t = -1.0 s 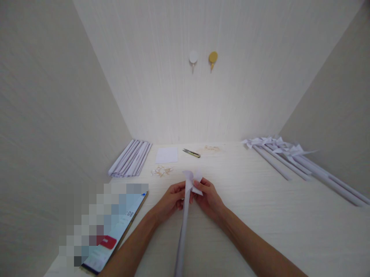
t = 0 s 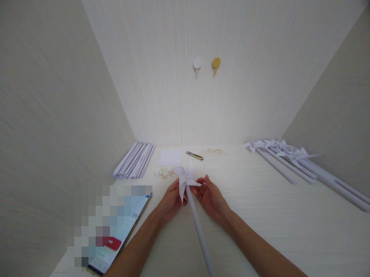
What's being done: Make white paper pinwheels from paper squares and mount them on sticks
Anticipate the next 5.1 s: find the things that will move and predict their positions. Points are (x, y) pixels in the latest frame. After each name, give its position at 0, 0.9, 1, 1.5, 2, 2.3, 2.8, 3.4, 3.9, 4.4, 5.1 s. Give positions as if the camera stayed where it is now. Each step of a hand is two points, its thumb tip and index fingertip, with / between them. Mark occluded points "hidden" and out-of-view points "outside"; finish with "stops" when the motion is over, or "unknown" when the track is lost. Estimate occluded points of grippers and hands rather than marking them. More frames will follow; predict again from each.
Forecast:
white paper pinwheel on a stick: (195, 215) (199, 215) (200, 215) (201, 208) (204, 207) (205, 207) (206, 205) (244, 183) (296, 172) (308, 171) (302, 171)
left hand: (190, 186)/(191, 184) (185, 181)/(185, 181) (185, 181)/(185, 181) (187, 185)/(187, 179) (191, 192)/(191, 182) (191, 194)/(192, 183) (190, 194)/(191, 179) (191, 192)/(191, 179) (193, 190)/(193, 179) stops
right hand: (205, 175)/(200, 181) (203, 215)/(213, 218) (203, 227)/(212, 227) (210, 226)/(214, 233) (214, 225)/(219, 232) (215, 224)/(219, 230) (219, 223)/(223, 230) (258, 204)/(267, 211) (311, 190)/(323, 196) (322, 187)/(331, 190) (311, 182)/(318, 185)

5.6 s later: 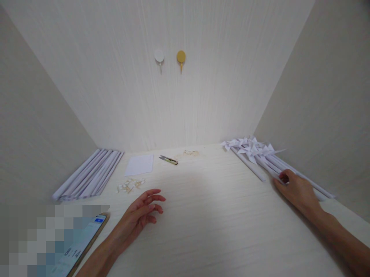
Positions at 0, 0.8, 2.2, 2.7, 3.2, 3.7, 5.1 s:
white paper square: (140, 165) (140, 165) (140, 165) (140, 165) (142, 164) (141, 164) (167, 218)
left hand: (158, 205)/(160, 191) (157, 204)/(160, 195) (138, 166)/(139, 166) (144, 169)/(144, 166) (142, 168)/(141, 171) (138, 162)/(138, 166) (151, 213)/(153, 224)
right hand: (274, 179)/(280, 180) (242, 186)/(245, 191) (167, 213)/(169, 218) (164, 210)/(172, 215) (164, 212)/(171, 216) (164, 215)/(170, 219) (182, 204)/(187, 205)

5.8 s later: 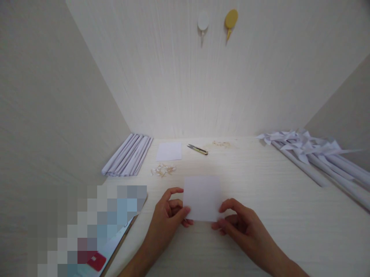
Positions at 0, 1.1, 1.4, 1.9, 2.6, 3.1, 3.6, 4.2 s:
white paper square: (202, 198) (207, 208) (209, 223) (216, 223) (219, 229) (216, 239) (218, 241) (210, 241)
left hand: (193, 207)/(185, 194) (192, 208)/(190, 198) (193, 215)/(201, 208) (203, 237)/(216, 219) (220, 257)/(225, 224) (226, 276)/(214, 207) (208, 230)/(213, 229) (208, 228)/(211, 238)
right hand: (218, 217)/(221, 215) (219, 213)/(226, 212) (211, 224)/(210, 219) (216, 221)/(206, 225) (219, 215)/(211, 226) (222, 244)/(201, 233) (219, 219)/(228, 224) (231, 241)/(223, 232)

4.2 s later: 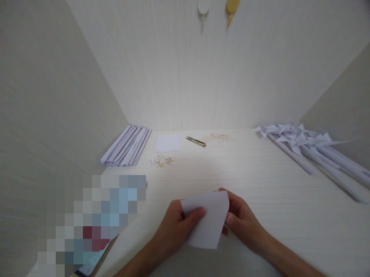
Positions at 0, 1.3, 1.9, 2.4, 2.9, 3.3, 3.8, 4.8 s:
white paper square: (206, 219) (208, 194) (208, 196) (205, 184) (203, 184) (202, 185) (201, 183) (203, 180)
left hand: (205, 209)/(207, 219) (202, 210)/(200, 203) (196, 203)/(189, 211) (193, 195)/(191, 198) (190, 191)/(190, 194) (190, 191)/(191, 196) (188, 189)/(188, 194) (186, 188)/(185, 187)
right hand: (226, 216)/(218, 212) (214, 206)/(214, 203) (224, 205)/(221, 194) (218, 193)/(218, 197) (216, 192)/(214, 193) (218, 190)/(216, 189) (217, 190)/(217, 190) (218, 187)/(220, 188)

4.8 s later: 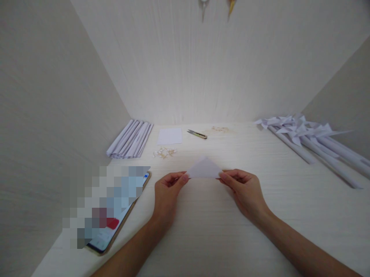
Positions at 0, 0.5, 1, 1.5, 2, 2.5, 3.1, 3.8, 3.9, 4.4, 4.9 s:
white paper square: (205, 168) (203, 170) (205, 174) (200, 187) (198, 183) (198, 183) (201, 182) stops
left hand: (188, 176)/(187, 176) (187, 177)/(185, 179) (188, 173)/(188, 174) (202, 188)/(195, 178) (196, 182)/(189, 189) (197, 184)/(188, 193) (200, 185)/(194, 191) (199, 186)/(194, 193) stops
right hand: (219, 174)/(221, 176) (219, 176)/(221, 177) (221, 176)/(225, 179) (214, 182)/(218, 182) (212, 185)/(215, 184) (214, 181)/(216, 180) (205, 184)/(209, 191) (216, 176)/(215, 175) (217, 174)/(216, 172) stops

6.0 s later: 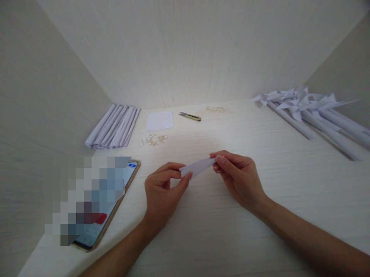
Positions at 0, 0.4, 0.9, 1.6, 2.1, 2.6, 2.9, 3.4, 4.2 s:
white paper square: (195, 168) (196, 168) (196, 169) (195, 165) (196, 166) (190, 160) (192, 160) stops
left hand: (190, 175)/(187, 184) (190, 175)/(187, 184) (192, 176)/(188, 186) (191, 173)/(187, 178) (193, 172)/(191, 177) (188, 167)/(183, 177) (189, 167)/(185, 179) (189, 168)/(186, 178) (190, 167)/(187, 175)
right hand: (216, 158)/(213, 157) (216, 159)/(214, 158) (219, 158)/(218, 163) (199, 170)/(198, 176) (198, 173)/(196, 181) (190, 185)/(191, 193) (189, 184)/(189, 194) (189, 191)/(188, 193) (189, 190)/(188, 193)

